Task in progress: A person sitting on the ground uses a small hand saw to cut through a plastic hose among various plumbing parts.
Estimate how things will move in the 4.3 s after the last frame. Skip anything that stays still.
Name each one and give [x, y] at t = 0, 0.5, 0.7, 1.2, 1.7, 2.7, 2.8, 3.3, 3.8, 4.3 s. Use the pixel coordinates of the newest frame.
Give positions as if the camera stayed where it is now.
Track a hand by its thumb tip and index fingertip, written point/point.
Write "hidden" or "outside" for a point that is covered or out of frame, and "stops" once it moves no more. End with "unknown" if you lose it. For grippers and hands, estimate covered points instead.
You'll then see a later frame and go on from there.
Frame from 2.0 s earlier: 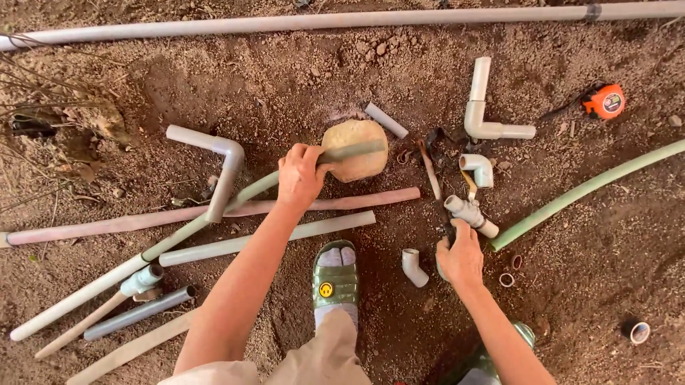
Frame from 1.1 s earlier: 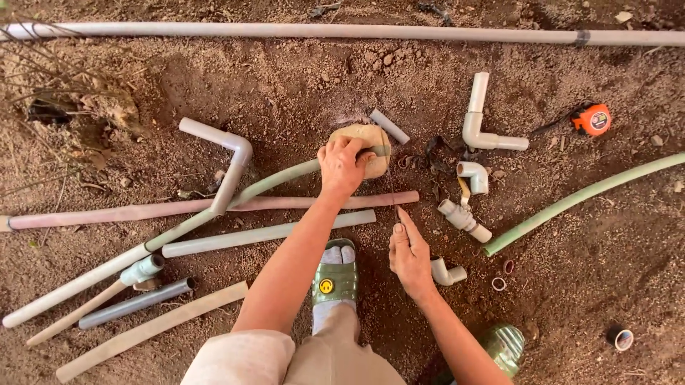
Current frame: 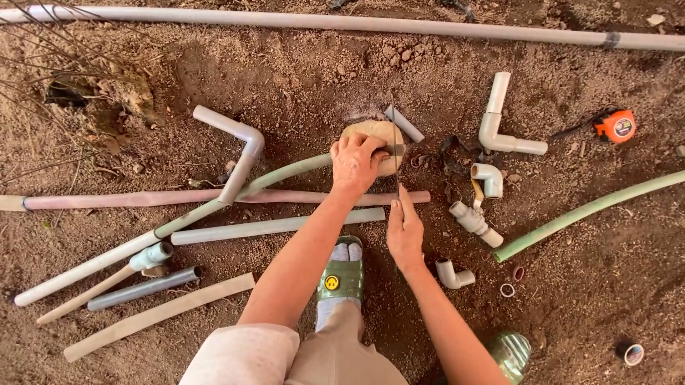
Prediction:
small hand saw blade: [397, 155] [397, 175] [397, 157] [398, 153] [400, 179] [395, 148] [394, 134] [396, 180] [394, 157] [396, 140]
right hand: [395, 203]/[401, 186] [398, 224]/[405, 205] [402, 207]/[405, 191] [403, 193]/[403, 179] [405, 225]/[406, 209] [398, 191]/[400, 174] [398, 170]/[403, 155] [400, 228]/[400, 213] [396, 204]/[399, 187] [399, 175]/[401, 159]

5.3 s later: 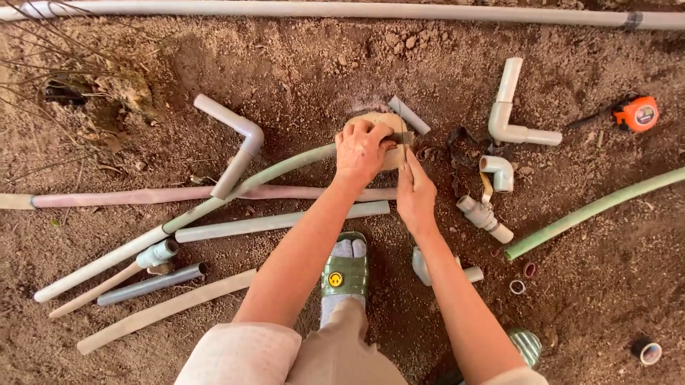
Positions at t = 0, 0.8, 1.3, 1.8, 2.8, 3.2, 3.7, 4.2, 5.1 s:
small hand saw blade: [405, 128] [403, 125] [405, 160] [408, 148] [411, 177] [407, 129] [408, 167] [405, 139] [408, 157]
right hand: [404, 168]/[407, 151] [404, 161]/[406, 143] [409, 211]/[411, 192] [408, 198]/[411, 178] [415, 227]/[416, 207] [406, 159]/[411, 143] [413, 212]/[414, 193] [403, 186]/[408, 166] [413, 205]/[413, 186]

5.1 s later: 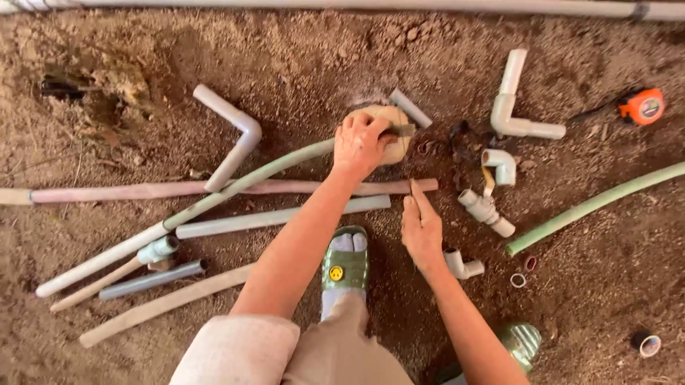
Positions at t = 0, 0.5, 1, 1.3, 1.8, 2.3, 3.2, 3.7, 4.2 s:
green hose with white pipe end: [258, 175] [256, 179] [251, 181] [255, 177] [259, 176] [235, 160] [234, 170] [247, 177] [245, 178]
small hand saw blade: [408, 153] [406, 147] [402, 136] [406, 145] [409, 124] [393, 149] [397, 148] [395, 123] [399, 161]
left hand: [393, 137]/[387, 129] [393, 140]/[385, 131] [390, 140]/[385, 128] [392, 136]/[387, 127] [395, 136]/[390, 130] [373, 122]/[367, 108] [377, 121]/[373, 106] [385, 137]/[376, 127] [384, 138]/[375, 127]
right hand: [413, 202]/[413, 183] [407, 190]/[411, 171] [406, 180]/[408, 163] [408, 192]/[410, 173] [412, 160]/[412, 146] [393, 197]/[396, 182] [398, 193]/[405, 174] [394, 161]/[401, 142] [403, 214]/[403, 195]

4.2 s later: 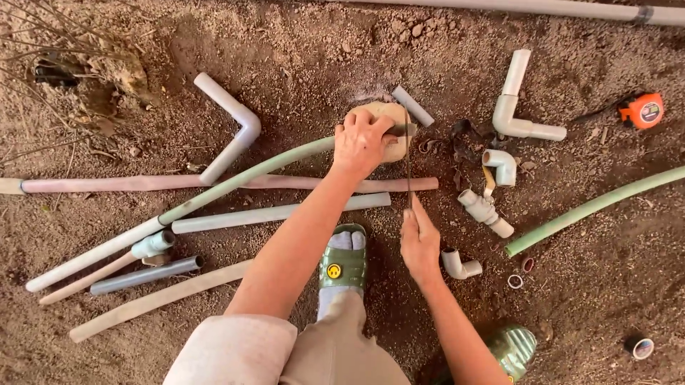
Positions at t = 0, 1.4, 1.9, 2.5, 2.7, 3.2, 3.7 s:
small hand saw blade: [409, 160] [407, 121] [407, 158] [406, 138] [409, 166] [407, 122] [415, 187]
right hand: [412, 214]/[412, 195] [405, 163]/[408, 143] [407, 205]/[411, 186] [406, 186]/[411, 168] [407, 216]/[413, 197] [405, 159]/[411, 140] [416, 241]/[420, 222]

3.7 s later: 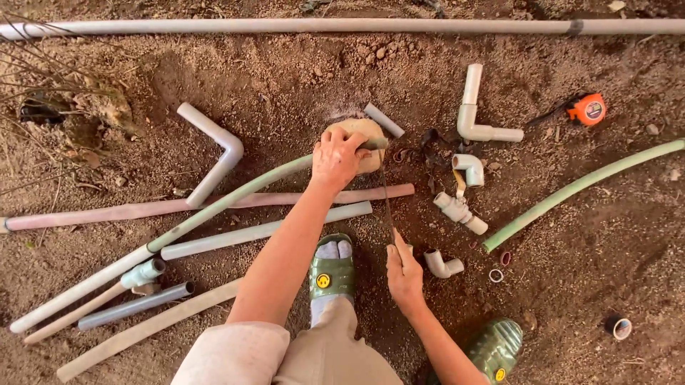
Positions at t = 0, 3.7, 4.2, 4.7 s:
left hand: [368, 154]/[360, 144] [604, 280]/[543, 265] unknown
right hand: [393, 248]/[396, 229] outside unknown

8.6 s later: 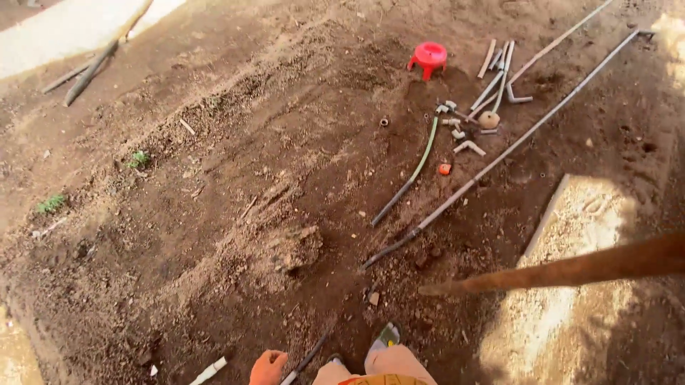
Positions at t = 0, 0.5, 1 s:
left hand: [281, 356]/[278, 361] [318, 340]/[318, 349] [297, 282]/[302, 285]

